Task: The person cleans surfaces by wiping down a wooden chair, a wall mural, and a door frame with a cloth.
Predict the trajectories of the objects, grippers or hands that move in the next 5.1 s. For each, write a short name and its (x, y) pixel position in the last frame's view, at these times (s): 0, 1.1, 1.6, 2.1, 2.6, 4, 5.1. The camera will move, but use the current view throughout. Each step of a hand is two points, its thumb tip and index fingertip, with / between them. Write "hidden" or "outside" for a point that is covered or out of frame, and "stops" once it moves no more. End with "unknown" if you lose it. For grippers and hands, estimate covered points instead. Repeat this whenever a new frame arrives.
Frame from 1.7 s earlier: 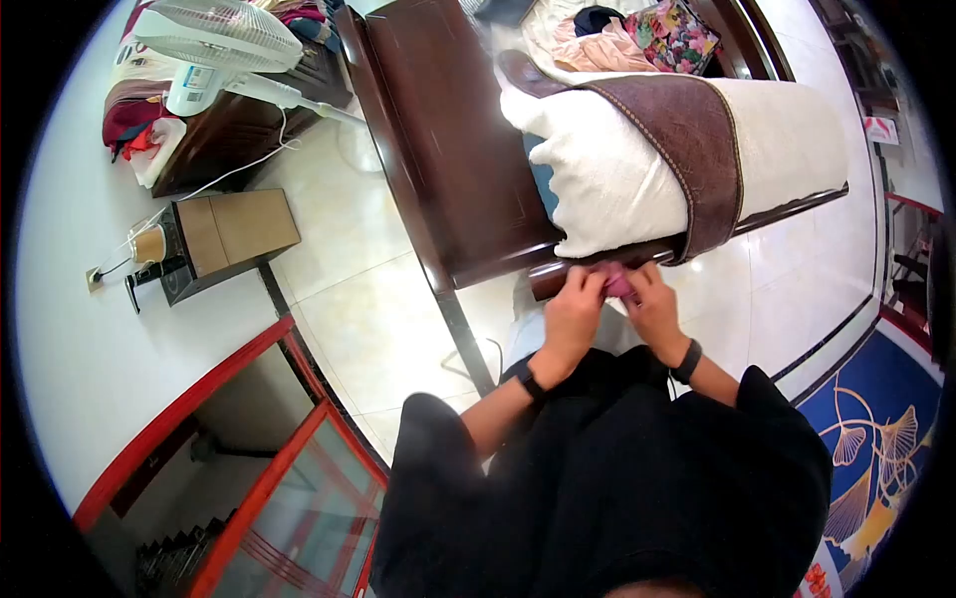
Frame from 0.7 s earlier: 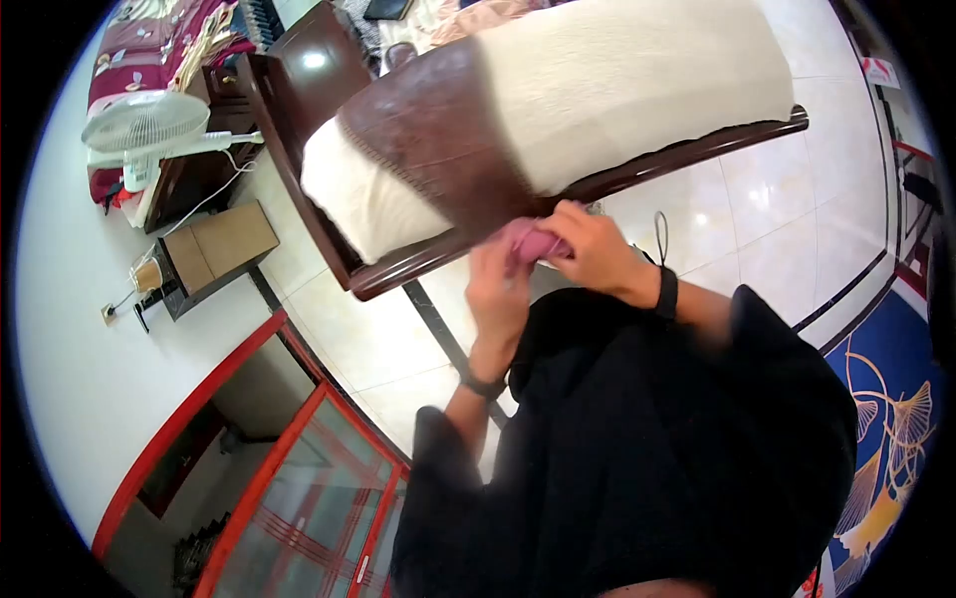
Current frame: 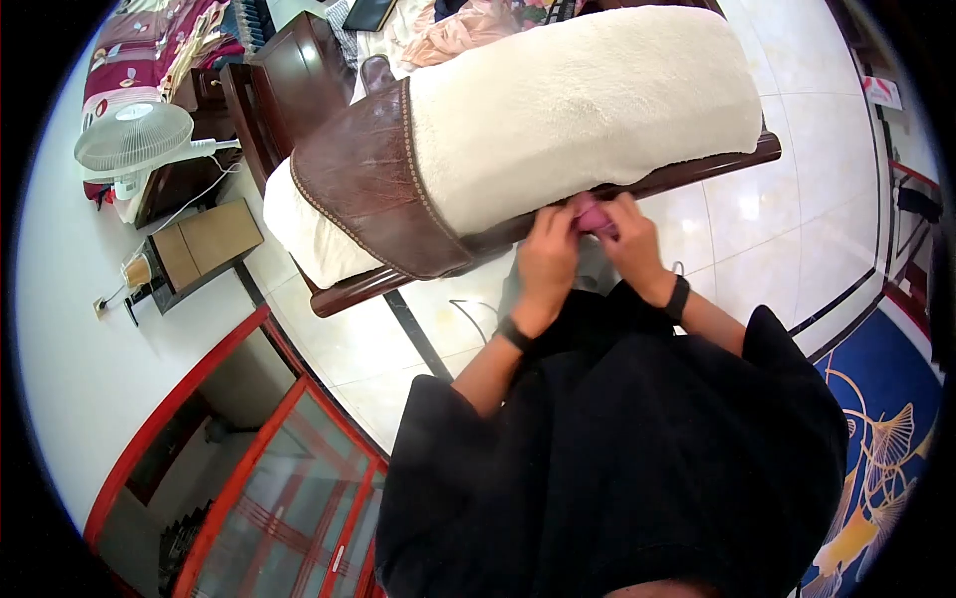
pink cleaning cloth: (592, 217) (775, 158) (766, 165) (782, 141) (766, 124) (736, 29) outside
left hand: (573, 225)/(575, 205) (764, 166)/(770, 144) (755, 173)/(761, 152) (777, 146)/(775, 132) (767, 129)/(762, 118) (739, 34)/(731, 24) outside
right hand: (596, 228)/(598, 207) (773, 168)/(774, 151) (764, 175)/(767, 157) (782, 146)/(785, 132) (768, 129)/(767, 119) (743, 35)/(738, 26) outside

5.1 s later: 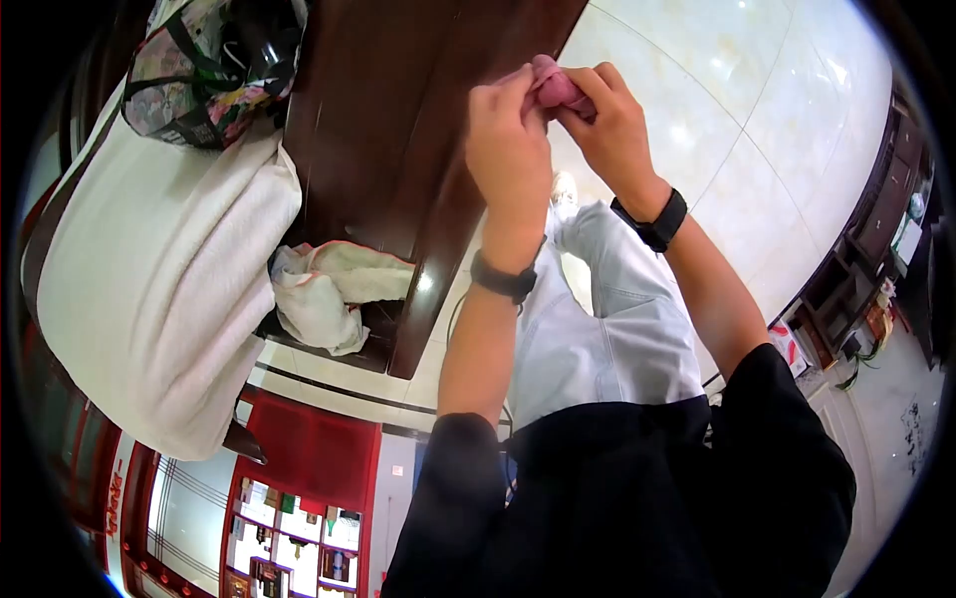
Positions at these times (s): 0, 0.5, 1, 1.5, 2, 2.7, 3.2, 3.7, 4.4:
pink cleaning cloth: (556, 87) (465, 196) (537, 22) outside (478, 181) (356, 235) (368, 150) (378, 230) outside
left hand: (537, 104)/(534, 72) (464, 213)/(448, 191) (535, 43)/(517, 18) (577, 11)/outside (481, 196)/(460, 178) (346, 241)/(338, 246) (343, 163)/(346, 161) (348, 235)/(370, 238) outside
right hand: (561, 109)/(562, 80) (486, 206)/(478, 186) (561, 42)/(559, 18) (599, 13)/outside (501, 185)/(489, 168) (358, 223)/(344, 217) (357, 142)/(345, 139) (381, 217)/(370, 209) outside

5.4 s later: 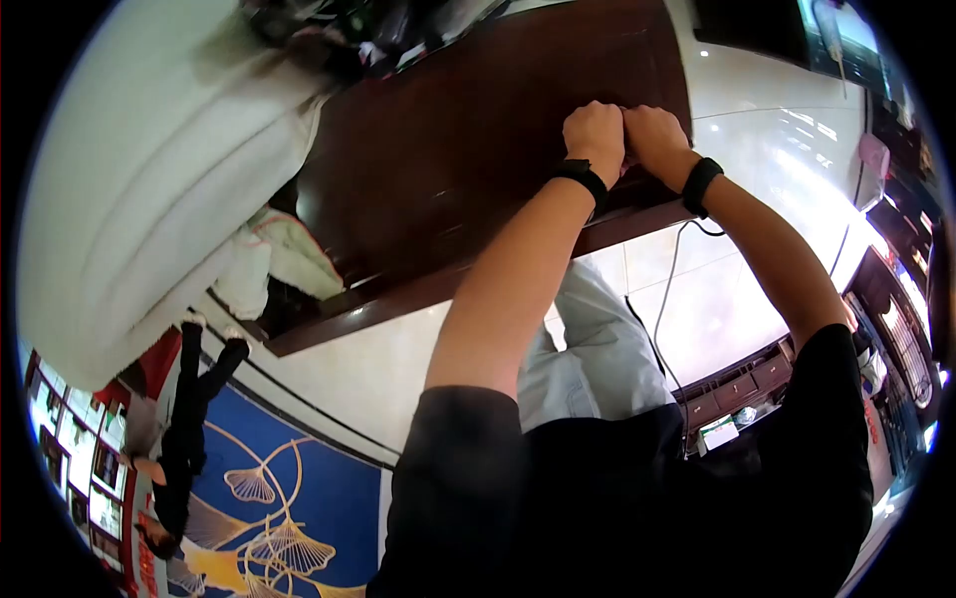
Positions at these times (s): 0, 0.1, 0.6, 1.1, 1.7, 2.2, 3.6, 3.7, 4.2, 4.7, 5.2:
pink cleaning cloth: (626, 147) (600, 160) (478, 175) (593, 237) (512, 259) (474, 282) (409, 291) (377, 288) (380, 265) (371, 282) (381, 267)
left hand: (606, 137)/(608, 141) (579, 137)/(578, 139) (467, 168)/(452, 159) (577, 248)/(571, 227) (496, 274)/(482, 238) (457, 296)/(446, 270) (405, 294)/(393, 293) (377, 287)/(362, 290) (373, 270)/(371, 277) (363, 288)/(362, 289) (372, 274)/(371, 271)
right hand: (625, 138)/(629, 138) (604, 138)/(608, 138) (486, 164)/(485, 151) (605, 235)/(600, 217) (534, 267)/(515, 248) (490, 278)/(468, 259) (414, 292)/(402, 287) (386, 286)/(373, 290) (386, 253)/(385, 261) (376, 274)/(376, 278) (381, 261)/(386, 265)

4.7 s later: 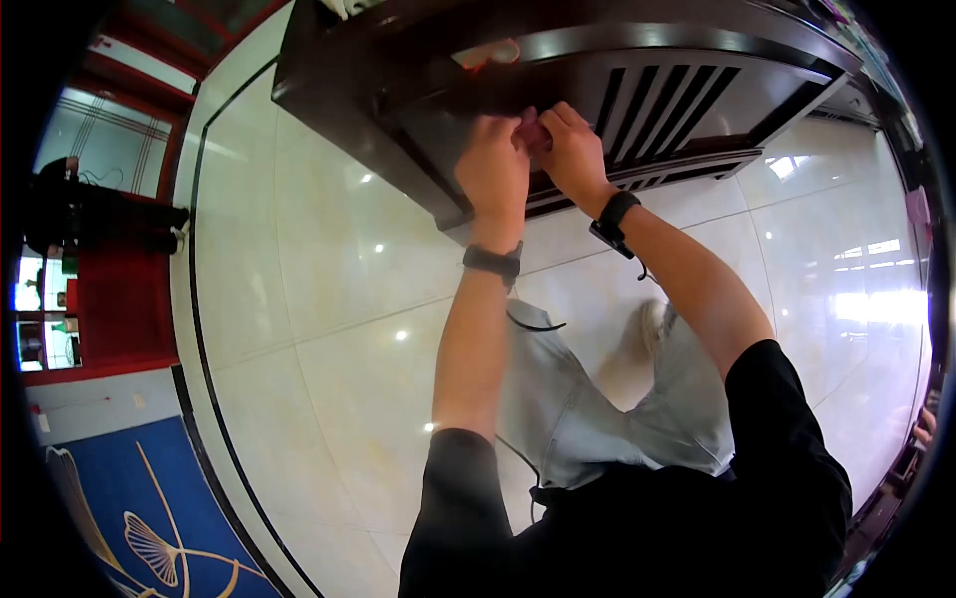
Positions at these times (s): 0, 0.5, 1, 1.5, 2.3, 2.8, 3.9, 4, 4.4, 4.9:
pink cleaning cloth: (532, 133) (544, 147) (487, 127) (540, 153) (407, 87) (388, 148) (478, 110) (429, 127) (449, 128) (404, 86)
left hand: (515, 137)/(517, 123) (528, 149)/(532, 134) (467, 131)/(465, 110) (529, 152)/(533, 135) (393, 90)/(377, 106) (402, 143)/(386, 174) (472, 125)/(457, 106) (423, 141)/(407, 129) (452, 133)/(437, 125) (394, 129)/(379, 94)
right hand: (538, 140)/(544, 129) (541, 155)/(551, 155) (484, 140)/(496, 128) (535, 161)/(541, 154) (430, 91)/(429, 75) (412, 128)/(400, 128) (493, 121)/(483, 97) (446, 135)/(433, 114) (469, 127)/(455, 106) (421, 97)/(425, 82)

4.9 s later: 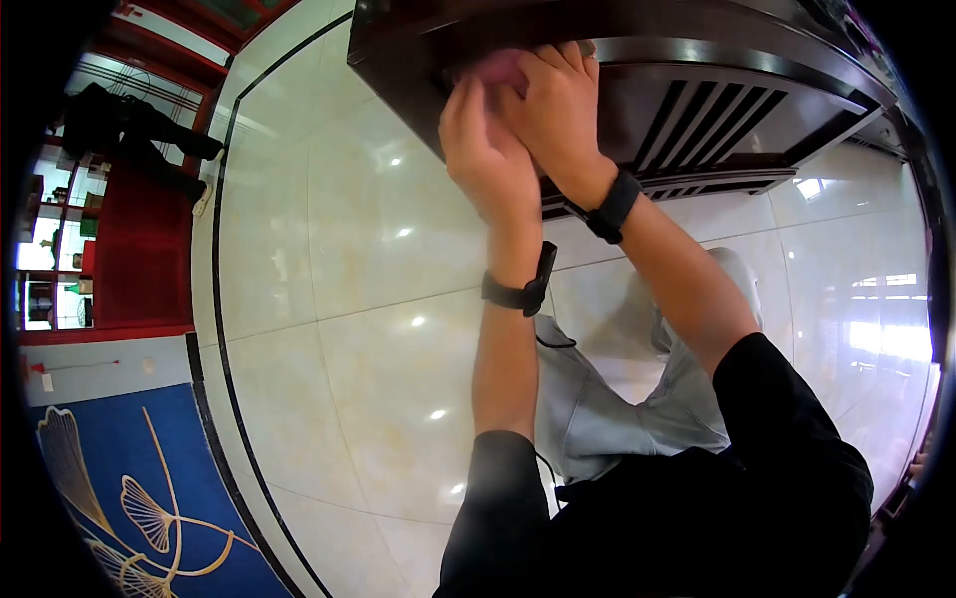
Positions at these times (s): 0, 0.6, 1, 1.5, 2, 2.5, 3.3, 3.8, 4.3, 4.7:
pink cleaning cloth: (497, 69) (460, 80) (537, 140) (590, 138) (549, 190) (634, 179) (634, 143) (686, 118) hidden hidden
left hand: (486, 108)/(476, 72) (494, 127)/(469, 93) (538, 157)/(528, 127) (583, 152)/(581, 137) (550, 197)/(547, 184) (628, 185)/(631, 174) (625, 151)/(622, 135) (681, 124)/(687, 107) (770, 85)/(767, 71) (745, 72)/(729, 65)
right hand: (509, 82)/(513, 68) (473, 90)/(471, 83) (540, 153)/(539, 127) (591, 146)/(599, 134) (561, 195)/(558, 184) (637, 184)/(639, 180) (637, 152)/(639, 138) (691, 128)/(695, 111) (780, 84)/(780, 69) (745, 66)/(738, 54)

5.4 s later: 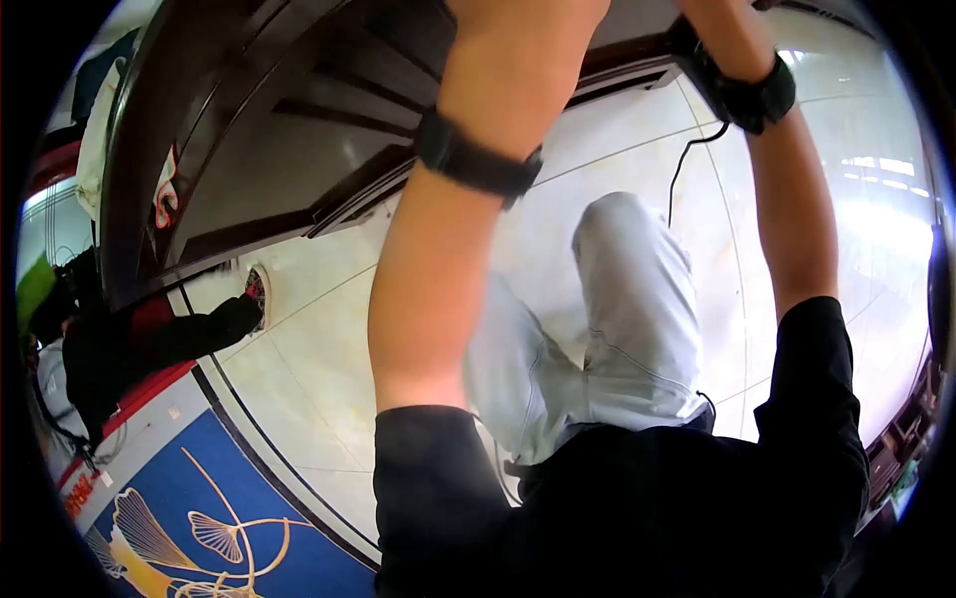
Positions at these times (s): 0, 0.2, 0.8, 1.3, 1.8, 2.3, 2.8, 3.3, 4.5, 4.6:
pink cleaning cloth: hidden hidden outside outside outside outside (722, 10) (712, 25) (582, 78) (596, 76)
left hand: outside outside outside outside (602, 9)/outside (722, 12)/outside (710, 24)/(722, 9) (696, 38)/(707, 23) (579, 97)/(578, 77) (587, 89)/(599, 63)
right hand: outside outside outside outside (629, 0)/outside (731, 15)/(742, 11) (723, 24)/(733, 21) (704, 38)/(712, 33) (590, 94)/(590, 87) (601, 91)/(604, 83)

